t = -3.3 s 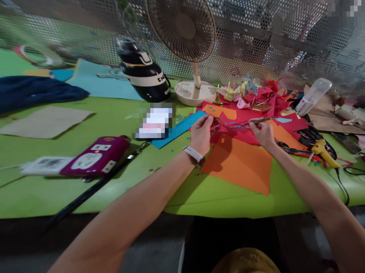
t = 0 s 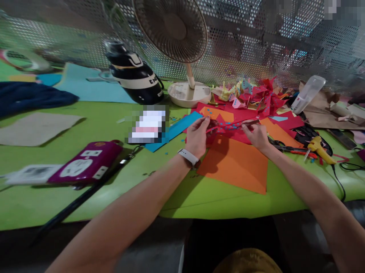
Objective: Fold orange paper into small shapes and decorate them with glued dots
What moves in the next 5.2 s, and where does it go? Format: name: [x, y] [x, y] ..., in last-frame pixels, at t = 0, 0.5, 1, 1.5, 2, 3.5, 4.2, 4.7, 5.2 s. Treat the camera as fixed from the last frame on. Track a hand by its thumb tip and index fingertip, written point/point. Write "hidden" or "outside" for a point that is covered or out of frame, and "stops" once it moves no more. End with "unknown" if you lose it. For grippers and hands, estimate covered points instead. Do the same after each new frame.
small orange paper piece with blue dots: [217, 114] [218, 115] [218, 114] [225, 119] [228, 120] [231, 121] [232, 121] [232, 121] [235, 123]
metal tweezers: [248, 123] [248, 123] [254, 119] [260, 119] [255, 122] [254, 123] [255, 122] [255, 122] [263, 115]
left hand: [211, 116]/[209, 119] [211, 116]/[210, 120] [212, 116]/[210, 120] [223, 122]/[222, 125] [229, 126]/[228, 128] stops
right hand: [242, 125]/[240, 125] [242, 125]/[240, 126] [246, 120]/[243, 122] [246, 119]/[242, 121] [243, 121]/[239, 123] [242, 123]/[237, 126] [243, 122]/[238, 125] [243, 122]/[237, 125] [255, 109]/[252, 102]

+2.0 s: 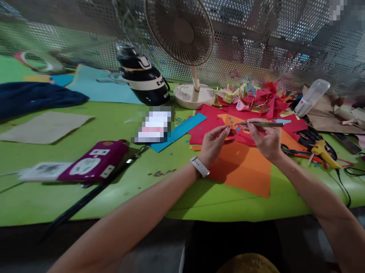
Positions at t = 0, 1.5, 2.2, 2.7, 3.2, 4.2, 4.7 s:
small orange paper piece with blue dots: [233, 122] [235, 123] [236, 123] [236, 123] [239, 125] [237, 133] [239, 127]
metal tweezers: [260, 124] [258, 125] [259, 125] [259, 125] [268, 118] [253, 130] [256, 126]
left hand: [233, 128]/[232, 130] [232, 128]/[231, 130] [232, 128]/[231, 130] [232, 127]/[231, 130] [233, 128]/[232, 130] [239, 133]/[233, 137] [226, 122]/[224, 126]
right hand: [248, 124]/[244, 126] [247, 126]/[242, 128] [248, 124]/[242, 127] [247, 125]/[242, 127] [260, 112]/[256, 105] [243, 130]/[240, 122] [244, 125]/[245, 117]

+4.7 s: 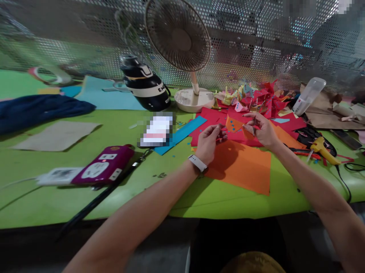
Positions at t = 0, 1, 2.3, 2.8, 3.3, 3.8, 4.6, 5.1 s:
small orange paper piece with blue dots: [237, 127] [230, 127] [213, 124] [214, 124] [215, 127] [213, 125] [220, 123] [222, 125]
metal tweezers: [254, 126] [254, 128] [248, 144] [250, 144] [254, 136] stops
yellow hot glue gun: [322, 149] [322, 149] [322, 149] [322, 149] [322, 149] [320, 147] [321, 147] [318, 126]
left hand: [224, 123]/[223, 127] [237, 134]/[234, 136] [222, 127]/[216, 129] [220, 128]/[215, 130] [221, 131]/[217, 134] [219, 130]/[216, 132] [229, 128]/[227, 132] [230, 129]/[228, 133]
right hand: [242, 125]/[243, 117] [244, 123]/[243, 118] [249, 147]/[243, 146] [248, 148]/[243, 149] [254, 147]/[249, 150] [316, 149]/[313, 144] [320, 151]/[324, 144] [303, 134]/[305, 133]

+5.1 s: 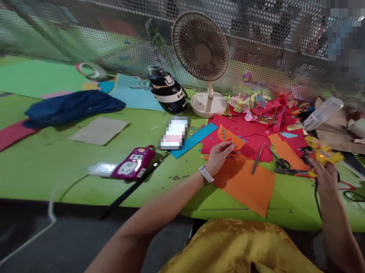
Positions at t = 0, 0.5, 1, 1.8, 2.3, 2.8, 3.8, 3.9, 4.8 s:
small orange paper piece with blue dots: [230, 138] [232, 140] [233, 140] [234, 140] [234, 140] [234, 140] [234, 141] [232, 140] [222, 131]
yellow hot glue gun: [323, 153] [260, 154] [259, 155] [259, 156] [260, 156] [260, 156] [260, 157] [267, 158] [320, 169]
left hand: [237, 145]/[235, 145] [241, 148]/[237, 152] [241, 150]/[238, 151] [241, 151]/[239, 152] [241, 151]/[239, 151] [241, 150]/[239, 151] [241, 150]/[240, 150] [239, 147]/[237, 148] [228, 138]/[223, 137]
right hand: [308, 157]/[309, 156] [251, 160]/[253, 165] [251, 162]/[251, 165] unknown

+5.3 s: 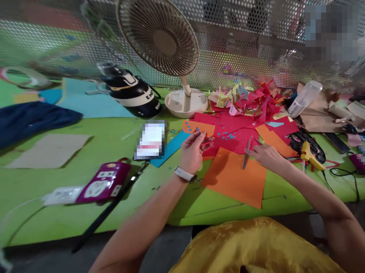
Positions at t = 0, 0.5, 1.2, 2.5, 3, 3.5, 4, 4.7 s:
metal tweezers: [247, 153] [251, 147] [242, 151] [242, 134] stops
left hand: [207, 133]/[203, 133] [201, 128]/[199, 129] [204, 129]/[202, 131] [205, 131]/[203, 132] [206, 131]/[205, 132] [207, 132]/[206, 132] stops
right hand: [257, 153]/[248, 151] [252, 147]/[249, 150] [247, 155]/[247, 153] [235, 135]/[234, 137] [236, 132]/[235, 130] stops

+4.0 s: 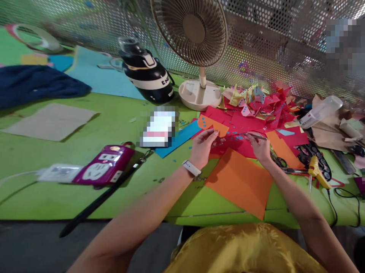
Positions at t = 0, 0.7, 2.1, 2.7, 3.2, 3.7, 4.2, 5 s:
small orange paper piece with blue dots: [213, 125] [214, 126] [226, 135] [226, 135] [226, 136] [226, 136] [230, 137] [231, 138]
left hand: [221, 131]/[217, 131] [221, 132]/[218, 133] [234, 144]/[232, 144] [233, 144]/[232, 144] [233, 144]/[231, 144] [234, 145]/[232, 144] [236, 148]/[234, 147] [237, 149]/[235, 149]

